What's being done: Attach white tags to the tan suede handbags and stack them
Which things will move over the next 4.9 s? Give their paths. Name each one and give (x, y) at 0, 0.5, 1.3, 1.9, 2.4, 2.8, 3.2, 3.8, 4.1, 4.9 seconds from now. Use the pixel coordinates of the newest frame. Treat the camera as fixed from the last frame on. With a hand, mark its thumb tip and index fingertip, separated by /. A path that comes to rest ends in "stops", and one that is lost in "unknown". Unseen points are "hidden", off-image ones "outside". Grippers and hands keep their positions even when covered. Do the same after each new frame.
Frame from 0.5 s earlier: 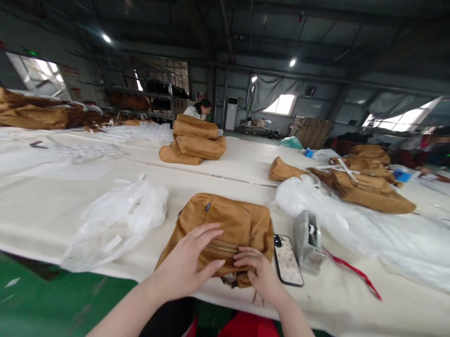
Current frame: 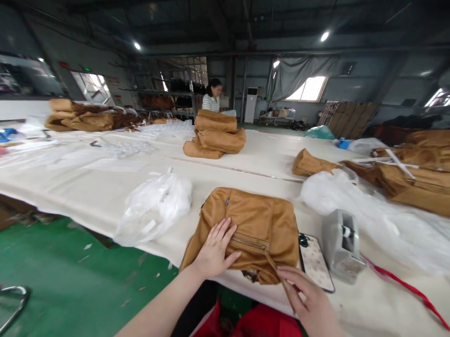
tan suede handbag: (245, 232) (245, 231) (245, 231) (244, 231) (251, 229) (253, 229) (254, 232) (253, 234) (255, 233) (251, 235)
white paper strip: hidden hidden hidden (414, 235) (277, 262) (197, 317) (212, 307) outside (216, 281) (192, 329)
right hand: (287, 285)/(276, 276) (392, 266)/(387, 260) outside/(448, 252) (409, 232)/(405, 234) (267, 312)/(256, 300) (262, 276)/(271, 271) (272, 286)/(272, 291) (275, 266)/(274, 266) (269, 258)/(269, 257) (263, 262)/(264, 261)

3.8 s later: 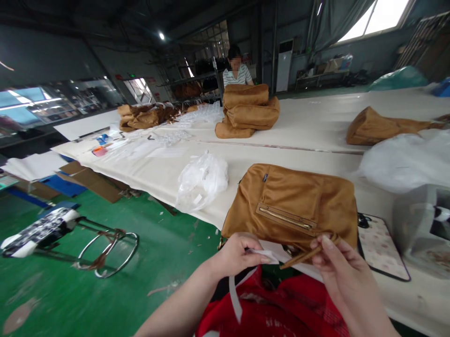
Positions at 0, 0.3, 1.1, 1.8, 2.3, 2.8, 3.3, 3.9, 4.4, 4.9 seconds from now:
white paper strip: (236, 286) (257, 245) (240, 277) (240, 276) (251, 267) (251, 262) (275, 246) (296, 233) (301, 232) (296, 225)
left hand: (272, 261)/(264, 264) (265, 255)/(254, 256) (267, 263)/(263, 273) (274, 260)/(261, 264) (276, 248)/(254, 253) (273, 248)/(255, 258) (282, 238)/(272, 251) (296, 227)/(290, 236) (303, 228)/(296, 240) (300, 228)/(297, 236)
right hand: (322, 240)/(321, 240) (315, 231)/(315, 231) (308, 235)/(308, 235) (296, 241)/(294, 239) (286, 234)/(279, 241) (305, 245)/(291, 231) (304, 245)/(300, 225) (311, 247)/(314, 235) (311, 246)/(311, 234) (318, 242)/(308, 242)

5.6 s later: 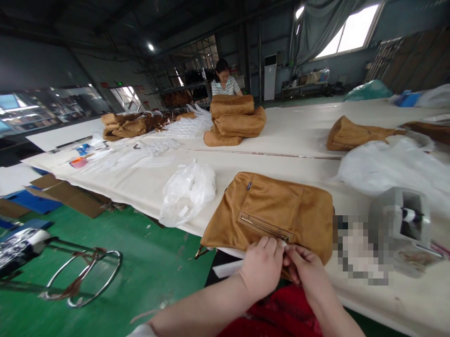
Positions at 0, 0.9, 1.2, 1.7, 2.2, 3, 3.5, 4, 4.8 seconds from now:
tan suede handbag: (273, 215) (264, 219) (263, 220) (265, 220) (265, 220) (269, 218) (265, 215) (268, 216) (272, 222)
white paper strip: (231, 269) (278, 249) (275, 244) (275, 244) (276, 245) (239, 299) (236, 294) (243, 295) outside
piece of clear tape: hidden hidden hidden (427, 250) (426, 268) hidden hidden hidden hidden
left hand: (280, 254)/(281, 245) (274, 250)/(274, 263) (277, 246)/(271, 256) (279, 249)/(272, 257) (281, 247)/(274, 257) (272, 257)/(280, 265) (272, 258)/(277, 269) (276, 238)/(274, 260) (288, 275)/(287, 287)
right hand: (284, 244)/(287, 261) (290, 247)/(288, 262) (439, 240)/(433, 245) (428, 258)/(429, 264) (426, 273)/(418, 273) (288, 247)/(285, 251) (284, 242)/(285, 249) (287, 261)/(284, 267) (269, 279)/(279, 290)

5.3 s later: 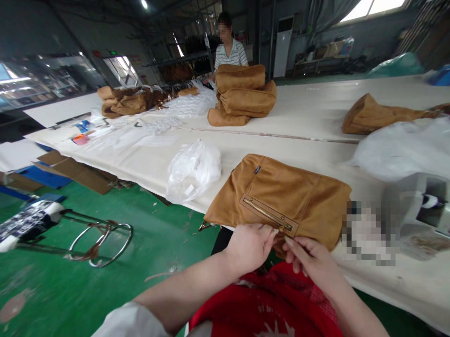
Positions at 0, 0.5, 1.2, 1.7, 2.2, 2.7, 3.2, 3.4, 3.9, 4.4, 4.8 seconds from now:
white paper strip: (276, 234) (275, 237) (239, 278) (246, 293) (279, 244) (227, 247) (274, 243) (276, 243) (277, 244) (278, 245) (245, 289)
left hand: (275, 235)/(272, 244) (270, 245)/(270, 246) (279, 247)/(275, 257) (288, 258)/(281, 265) (280, 242)/(288, 258) (271, 252)/(275, 236) (269, 245)/(269, 242) (269, 245)/(269, 249) (270, 245)/(270, 249) (277, 240)/(272, 254) (282, 248)/(278, 260)
right hand: (285, 240)/(283, 251) (281, 247)/(281, 259) (284, 250)/(286, 263) (281, 249)/(281, 260) (279, 244)/(281, 258) (283, 234)/(278, 257) (283, 249)/(276, 255) (283, 248)/(274, 252) (281, 250)/(277, 255) (280, 251)/(277, 260) (282, 251)/(276, 260)

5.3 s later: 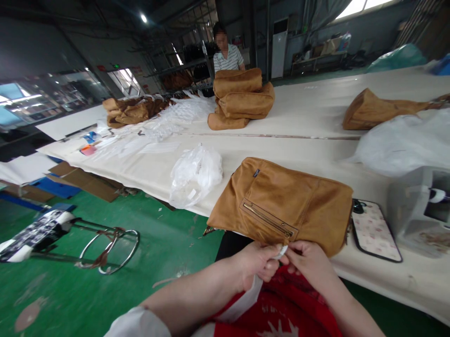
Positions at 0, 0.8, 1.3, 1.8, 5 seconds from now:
tan suede handbag: (281, 202) (283, 202) (281, 203) (282, 204) (291, 218)
white paper strip: (250, 295) (227, 254) (274, 249) (258, 283) hidden
left hand: (285, 243)/(285, 263) (276, 256)/(281, 240) (275, 253)/(277, 261) (275, 245)/(284, 278) (246, 188)/(247, 187)
right hand: (277, 249)/(284, 262) (295, 240)/(288, 258) (283, 249)/(285, 263) (283, 244)/(277, 253) unknown

